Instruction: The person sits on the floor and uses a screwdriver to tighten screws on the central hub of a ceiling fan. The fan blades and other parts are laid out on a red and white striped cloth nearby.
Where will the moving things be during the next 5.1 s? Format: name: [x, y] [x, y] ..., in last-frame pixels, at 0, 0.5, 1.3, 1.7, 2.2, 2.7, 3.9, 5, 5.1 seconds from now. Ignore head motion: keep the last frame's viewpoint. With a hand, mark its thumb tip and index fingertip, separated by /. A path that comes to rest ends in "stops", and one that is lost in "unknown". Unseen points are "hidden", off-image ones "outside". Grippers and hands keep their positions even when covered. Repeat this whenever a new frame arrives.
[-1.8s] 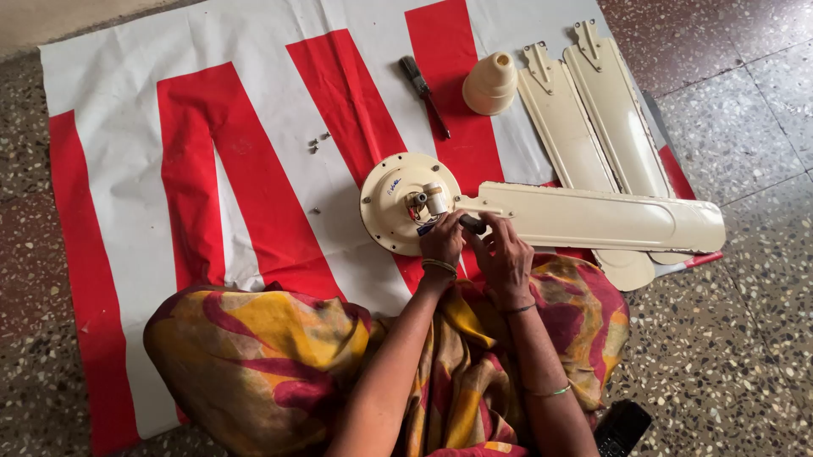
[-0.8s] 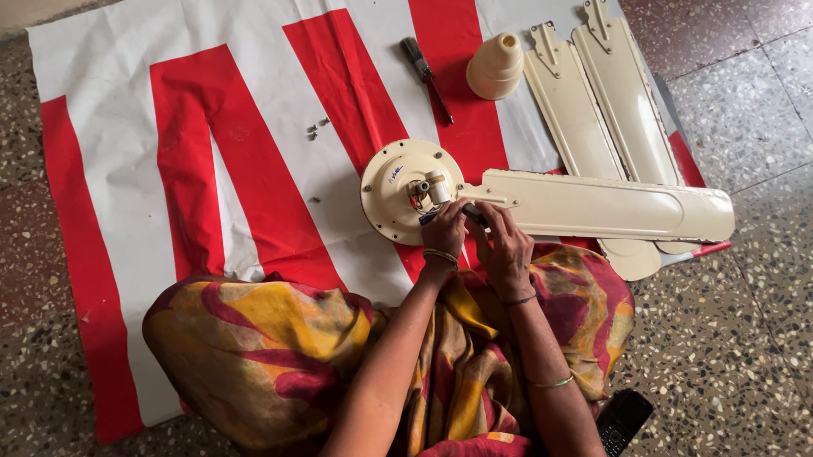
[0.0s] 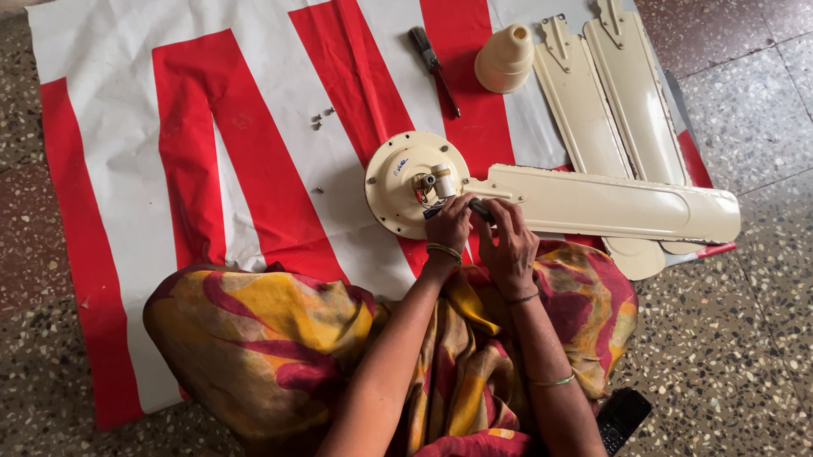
left hand: [468, 206]/[472, 195] [466, 208]/[473, 194] [467, 209]/[471, 193] [467, 210]/[471, 194] [467, 207]/[471, 194] [467, 208]/[472, 197] [466, 207]/[470, 195] [467, 209]/[459, 183] [467, 208]/[459, 183]
right hand: [477, 216]/[487, 199] [474, 217]/[496, 194] [471, 222]/[491, 199] [473, 220]/[494, 195] [474, 222]/[488, 197] [473, 218]/[486, 197] [473, 217]/[488, 194] [491, 209]/[505, 191] [488, 208]/[500, 189]

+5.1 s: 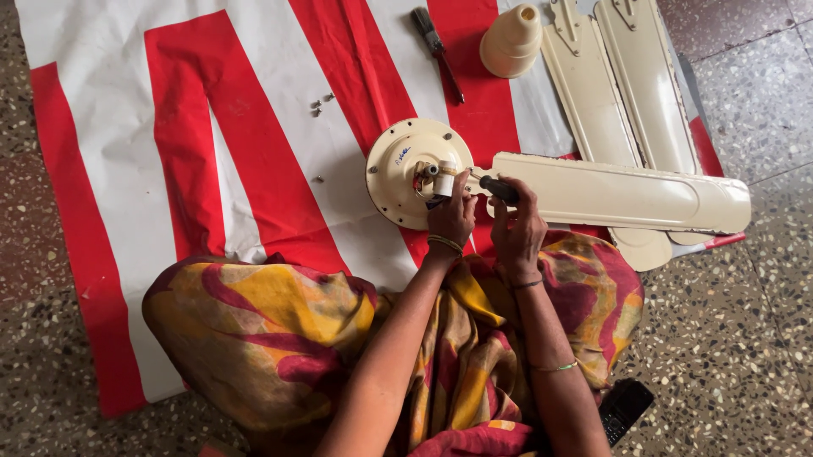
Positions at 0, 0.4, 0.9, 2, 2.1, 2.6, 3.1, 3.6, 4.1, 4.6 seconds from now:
black-handled screwdriver: [494, 187] [495, 184] [496, 183] [507, 171] [506, 171] [501, 172] [499, 174] [502, 174] [501, 171] [497, 168]
right hand: [497, 198]/[510, 179] [497, 195]/[509, 177] [494, 191]/[510, 174] [505, 175]/[527, 146] [505, 176]/[527, 147] [499, 176]/[519, 146] [497, 179]/[521, 146] [502, 179]/[528, 144] [499, 178]/[526, 145] [490, 174]/[517, 148]

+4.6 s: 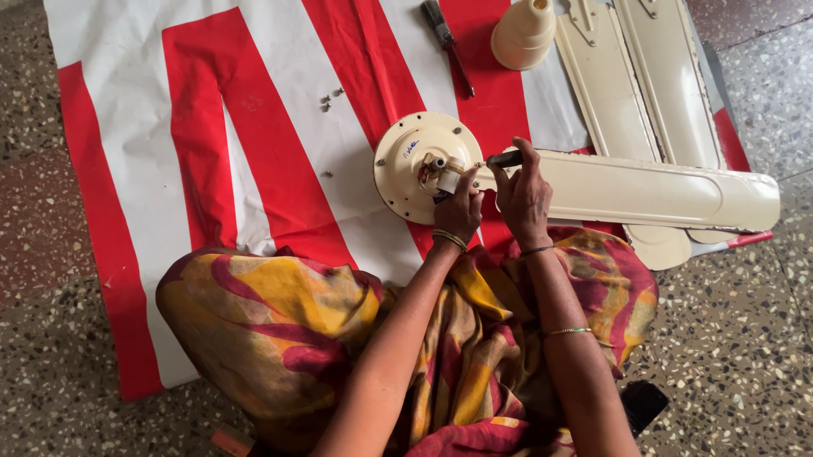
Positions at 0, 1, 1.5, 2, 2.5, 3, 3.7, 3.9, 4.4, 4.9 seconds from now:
black-handled screwdriver: [500, 160] [507, 162] [503, 164] [498, 166] [494, 170] [498, 172] [495, 171] [499, 168] [502, 172] [539, 188]
left hand: [480, 195]/[475, 167] [481, 195]/[472, 162] [484, 193]/[474, 160] [484, 192]/[474, 159] [483, 191]/[471, 161] [484, 192]/[475, 162] [485, 195]/[479, 171] [485, 194]/[480, 171] [491, 214]/[493, 188] [372, 138]/[367, 141]
right hand: [494, 166]/[520, 139] [502, 169]/[530, 139] [499, 172]/[524, 141] [494, 171]/[514, 149] [489, 175]/[506, 149] [494, 173]/[515, 146] [491, 176]/[507, 149] [492, 172]/[514, 148] [495, 173]/[515, 152] [532, 188]/[565, 168]

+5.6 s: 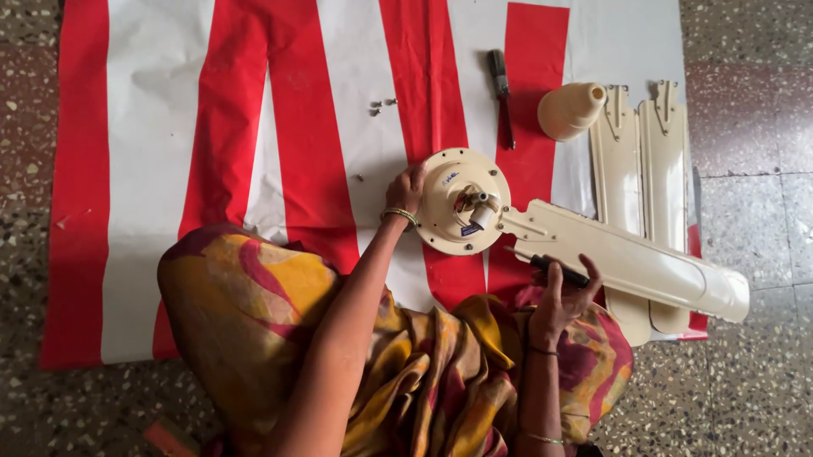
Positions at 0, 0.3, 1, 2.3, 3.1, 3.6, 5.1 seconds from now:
black-handled screwdriver: [550, 267] [545, 244] [526, 232] [522, 225] [536, 211] [531, 206] [529, 206]
right hand: [557, 264]/[582, 256] [542, 243]/[577, 228] [523, 233]/[546, 217] [519, 231]/[529, 221] [534, 215]/[544, 206] [526, 211]/[539, 202] [525, 209]/[536, 200]

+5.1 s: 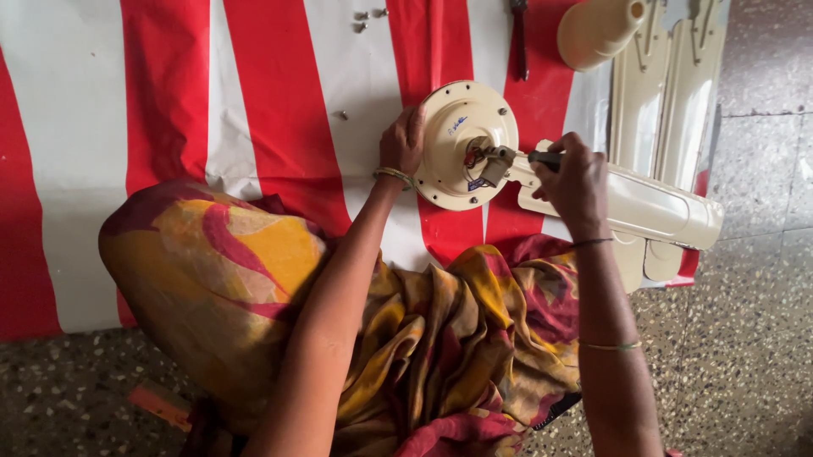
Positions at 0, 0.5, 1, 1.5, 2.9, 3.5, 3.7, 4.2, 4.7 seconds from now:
black-handled screwdriver: [540, 157] [533, 158] [531, 158] [560, 188] [589, 220] [586, 232] [586, 227] [574, 225] [577, 230]
cream fan motor with attached blade: [466, 145] [461, 145] [459, 144] [476, 145] [466, 170] [459, 167] [462, 166] [454, 159] [461, 158]
left hand: [418, 110]/[421, 117] [417, 108]/[419, 110] [411, 106]/[413, 116] [405, 99]/[401, 92] [524, 213]/[530, 195] [518, 204]/[525, 194] [520, 202]/[527, 195] [515, 198]/[521, 190] [516, 201]/[530, 190]
right hand: [535, 160]/[549, 151] [531, 163]/[540, 151] [529, 158]/[544, 163] [554, 193]/[582, 184] [579, 223]/[612, 216] [569, 236]/[606, 216] [574, 222]/[610, 213] [559, 234]/[597, 215] [568, 240]/[594, 224]

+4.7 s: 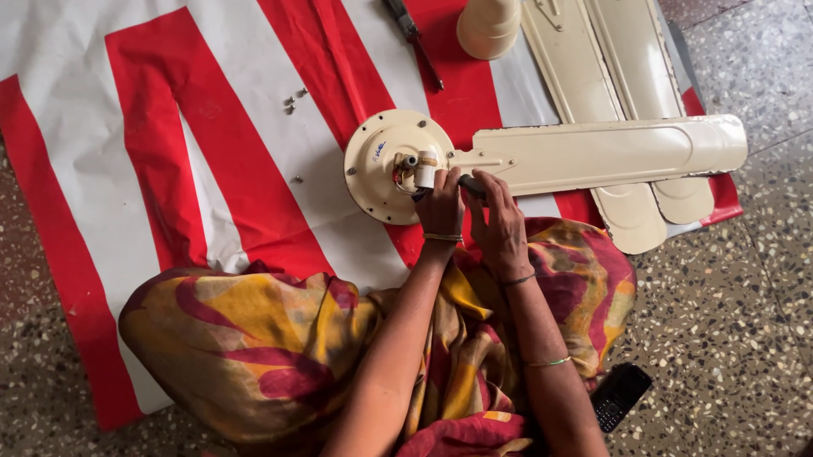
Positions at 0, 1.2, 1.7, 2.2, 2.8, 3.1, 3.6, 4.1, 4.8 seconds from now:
right hand: [471, 196]/[479, 173] [477, 196]/[480, 175] [480, 199]/[483, 178] [479, 192]/[490, 177] [479, 197]/[493, 178] [477, 196]/[488, 185] [476, 201]/[487, 178] [471, 205]/[491, 178] [471, 198]/[490, 188]

